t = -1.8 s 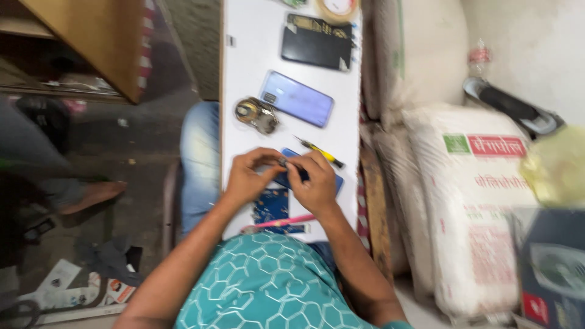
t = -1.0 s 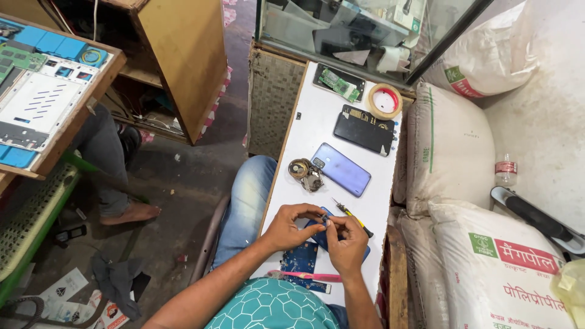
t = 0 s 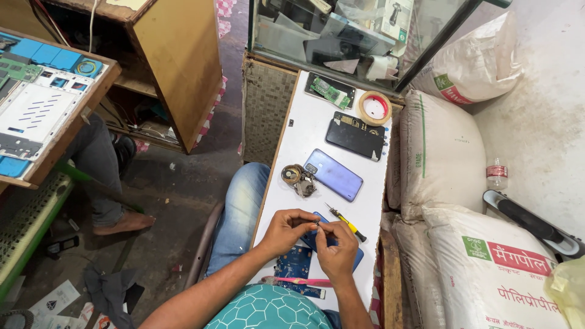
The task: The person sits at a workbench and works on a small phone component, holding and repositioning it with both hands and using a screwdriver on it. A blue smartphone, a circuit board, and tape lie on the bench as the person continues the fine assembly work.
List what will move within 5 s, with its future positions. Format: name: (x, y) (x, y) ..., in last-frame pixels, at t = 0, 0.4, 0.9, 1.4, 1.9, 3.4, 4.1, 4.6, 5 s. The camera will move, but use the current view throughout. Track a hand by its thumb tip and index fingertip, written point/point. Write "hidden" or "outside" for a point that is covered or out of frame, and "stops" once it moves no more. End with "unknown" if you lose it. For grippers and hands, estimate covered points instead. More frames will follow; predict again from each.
right hand: (319, 227)/(320, 223) (317, 221)/(320, 220) (317, 220)/(320, 223) (315, 216)/(319, 220) (318, 218)/(318, 211) (322, 220)/(321, 217) (323, 221)/(321, 218) (320, 220)/(320, 216) (325, 223)/(324, 219)

